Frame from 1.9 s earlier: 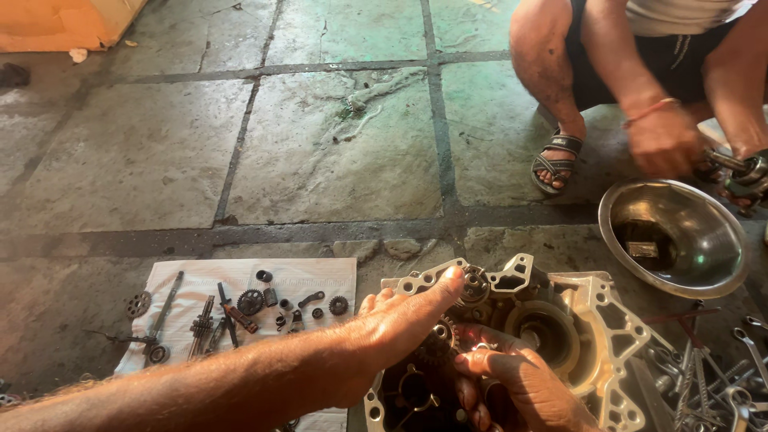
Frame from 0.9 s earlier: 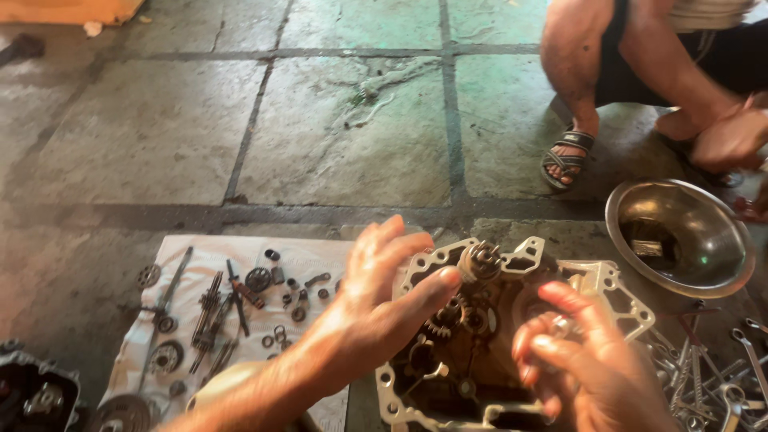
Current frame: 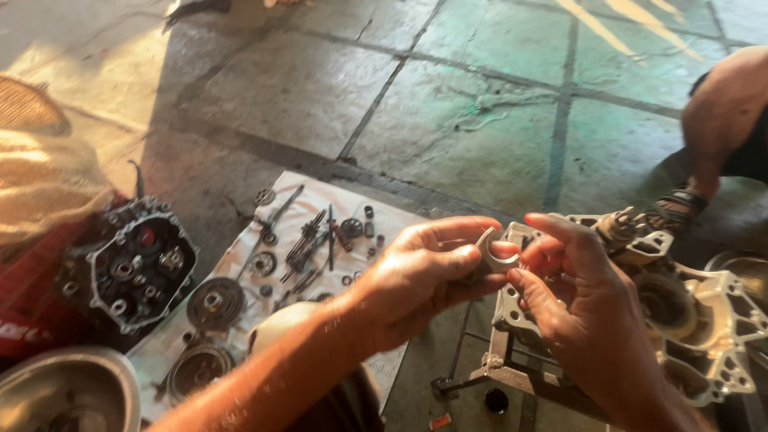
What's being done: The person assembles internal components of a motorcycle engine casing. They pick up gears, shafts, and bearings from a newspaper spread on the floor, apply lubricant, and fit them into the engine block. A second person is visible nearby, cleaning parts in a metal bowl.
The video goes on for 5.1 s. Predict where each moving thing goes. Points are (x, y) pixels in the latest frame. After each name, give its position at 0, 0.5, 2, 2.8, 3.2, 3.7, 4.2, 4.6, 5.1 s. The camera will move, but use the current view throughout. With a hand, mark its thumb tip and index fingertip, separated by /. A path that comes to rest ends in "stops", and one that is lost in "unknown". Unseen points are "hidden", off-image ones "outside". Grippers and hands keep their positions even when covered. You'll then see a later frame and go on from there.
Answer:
metal gear shift fork: (496, 254) (567, 208) (558, 286) (573, 258) (583, 251) (600, 241) (621, 226) (654, 167) (765, 203)
small dark transmission gear: (424, 259) (424, 259) (424, 259) (424, 259) (424, 259) (424, 259) (434, 251) (503, 197) (573, 229)
left hand: (478, 242)/(501, 227) (562, 194)/(545, 138) (318, 332)/(308, 344) (332, 302)/(331, 294) (314, 250)/(314, 264) (354, 281)/(347, 275) (438, 252)/(435, 244) (497, 214)/(514, 170) (594, 254)/(597, 225)
right hand: (516, 278)/(532, 217) (579, 217)/(569, 216) (547, 301)/(542, 273) (577, 267)/(578, 241) unknown

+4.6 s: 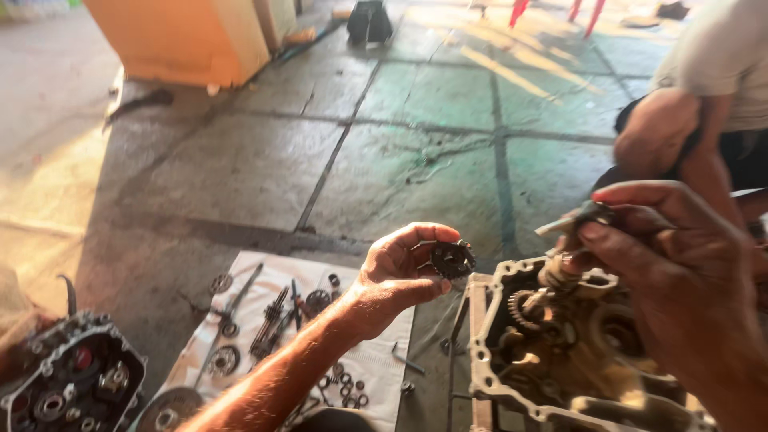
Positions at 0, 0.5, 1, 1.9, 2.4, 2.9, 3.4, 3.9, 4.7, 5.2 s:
metal gear shift fork: (576, 221) (678, 245) (668, 236) (657, 241) (663, 240) (659, 237) (671, 247) (662, 242) (650, 241) (645, 243)
small dark transmission gear: (452, 259) (533, 283) (527, 295) (536, 308) (535, 306) (533, 307) (532, 307) (549, 266) (538, 298) (550, 302)
left hand: (445, 286)/(453, 238) (547, 308)/(543, 276) (544, 313)/(539, 278) (540, 328)/(552, 270) (534, 329)/(547, 272) (533, 329)/(544, 267) (535, 333)/(546, 267) (559, 303)/(548, 228) (551, 327)/(539, 288) (543, 325)/(575, 255)
right hand: (595, 232)/(595, 204) (704, 248)/(713, 220) (697, 237)/(703, 212) (688, 244)/(691, 218) (684, 242)/(669, 243) (686, 234)/(696, 205) (687, 249)/(696, 222) (678, 245)/(685, 221) (669, 240)/(673, 219) (661, 242)/(664, 222)

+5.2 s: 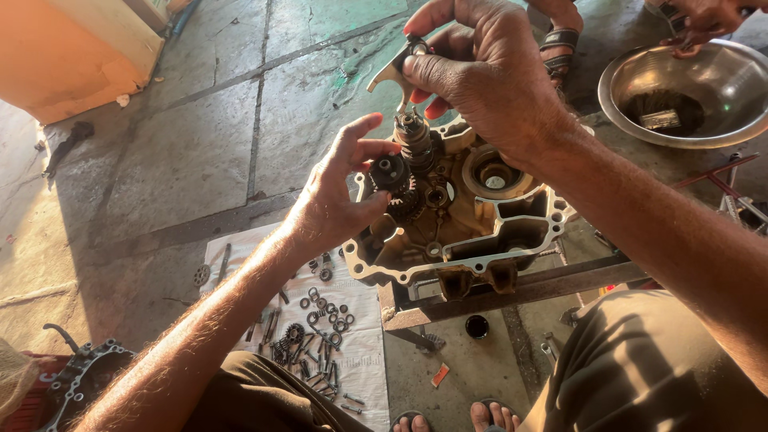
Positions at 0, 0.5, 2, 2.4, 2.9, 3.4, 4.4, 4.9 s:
metal gear shift fork: (398, 70) (398, 72) (422, 33) (515, 38) (521, 101) hidden hidden hidden
small dark transmission gear: (389, 172) (393, 180) (396, 177) (396, 177) (396, 177) (393, 177) (406, 177) (403, 174)
left hand: (383, 196)/(378, 115) (395, 202)/(373, 122) (380, 197)/(371, 130) (401, 212)/(372, 166) (403, 211)/(378, 163) (396, 215)/(379, 168) stops
right hand: (408, 61)/(409, 37) (409, 65)/(409, 39) (444, 33)/(444, 3) (537, 48)/(532, 22) (491, 114)/(480, 101) (390, 197)/(391, 160) (403, 201)/(409, 168) (395, 203)/(405, 164)

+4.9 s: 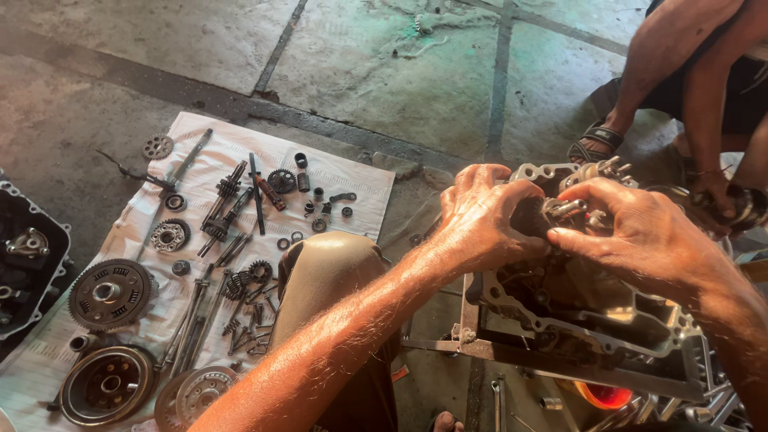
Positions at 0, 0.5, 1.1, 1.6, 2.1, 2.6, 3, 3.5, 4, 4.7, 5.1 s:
metal gear shift fork: hidden hidden hidden hidden hidden (682, 215) (673, 255) (672, 253) (681, 188) (610, 159) (603, 171)
small dark transmission gear: (556, 212) (548, 216) (560, 207) (599, 174) (591, 175) (551, 204) (542, 215) (543, 214) (545, 223) stops
left hand: (542, 252)/(537, 197) (503, 200)/(511, 155) (515, 237)/(530, 200) (595, 223)/(594, 153) (597, 211)/(600, 151) (574, 234)/(588, 184) (553, 242)/(582, 193) (552, 243)/(582, 173) (642, 252)/(650, 196) (577, 166)/(558, 122) (585, 178)/(578, 145)
right hand: (546, 241)/(560, 203) (562, 240)/(570, 200) (564, 230)/(575, 200) (626, 193)/(619, 160) (649, 195)/(616, 175) (661, 205)/(638, 193) (676, 208)/(647, 195) (688, 217)/(657, 200) (673, 191)/(666, 158) (632, 179)/(626, 98) (638, 162)/(616, 132)

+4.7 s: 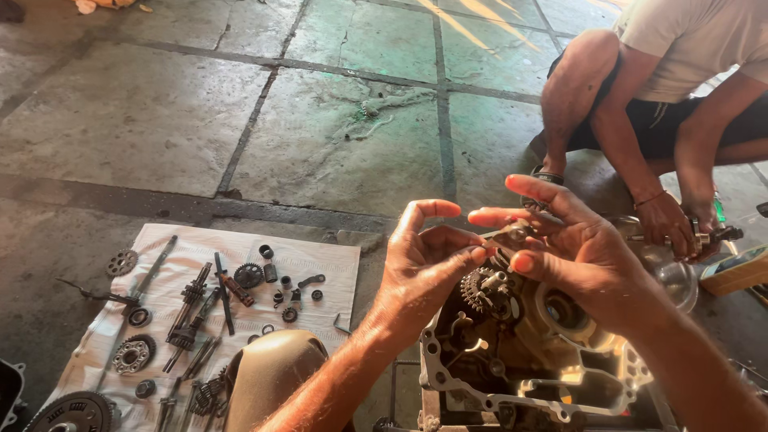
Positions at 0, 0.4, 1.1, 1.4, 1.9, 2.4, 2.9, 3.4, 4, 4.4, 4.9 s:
metal gear shift fork: (506, 239) (505, 249) (473, 240) (473, 254) (479, 259) (484, 258) (481, 256) (475, 249) (470, 259) (483, 259) (483, 259)
left hand: (478, 250)/(459, 211) (487, 261)/(481, 227) (418, 219)/(412, 205) (420, 219)/(416, 206) (416, 217)/(416, 205) (414, 218)/(416, 208) (437, 242)/(438, 231) (485, 320)/(453, 251) (494, 319)/(469, 258) (490, 329)/(462, 251) (467, 268)/(455, 253)
right hand: (523, 258)/(508, 185) (527, 240)/(506, 215) (471, 229)/(475, 219) (469, 242)/(477, 237) (471, 246)/(477, 244) (474, 252)/(489, 246) (475, 252)/(484, 240) (465, 250)/(478, 241) (482, 260)/(472, 251) (522, 227)/(507, 219) (611, 286)/(594, 269)

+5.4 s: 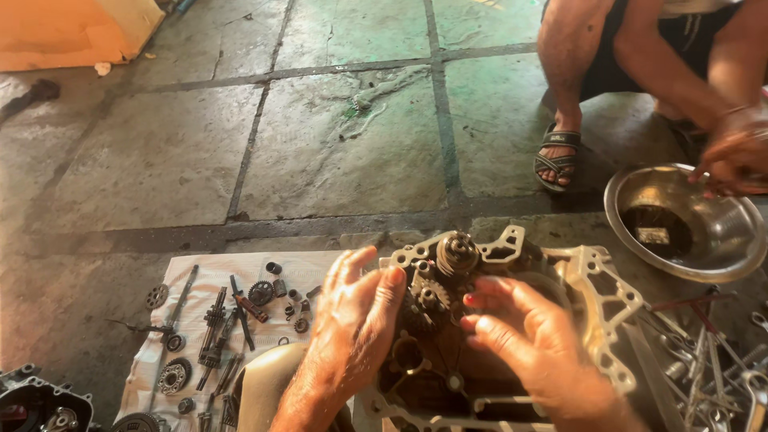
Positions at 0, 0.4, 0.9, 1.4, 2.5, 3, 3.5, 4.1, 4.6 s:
left hand: (394, 274)/(394, 280) (395, 273)/(407, 297) (387, 277)/(404, 278) (395, 281)/(412, 290) (432, 338)/(413, 277) (430, 339)/(415, 278) (431, 335)/(411, 276) (400, 368)/(390, 320) (338, 357)/(352, 326)
right hand: (484, 320)/(475, 282) (475, 339)/(473, 296) (497, 337)/(492, 299) (485, 345)/(486, 296) (475, 360)/(479, 291) (477, 362)/(485, 293) (486, 345)/(497, 285) (489, 341)/(490, 293) (479, 332)/(486, 291)

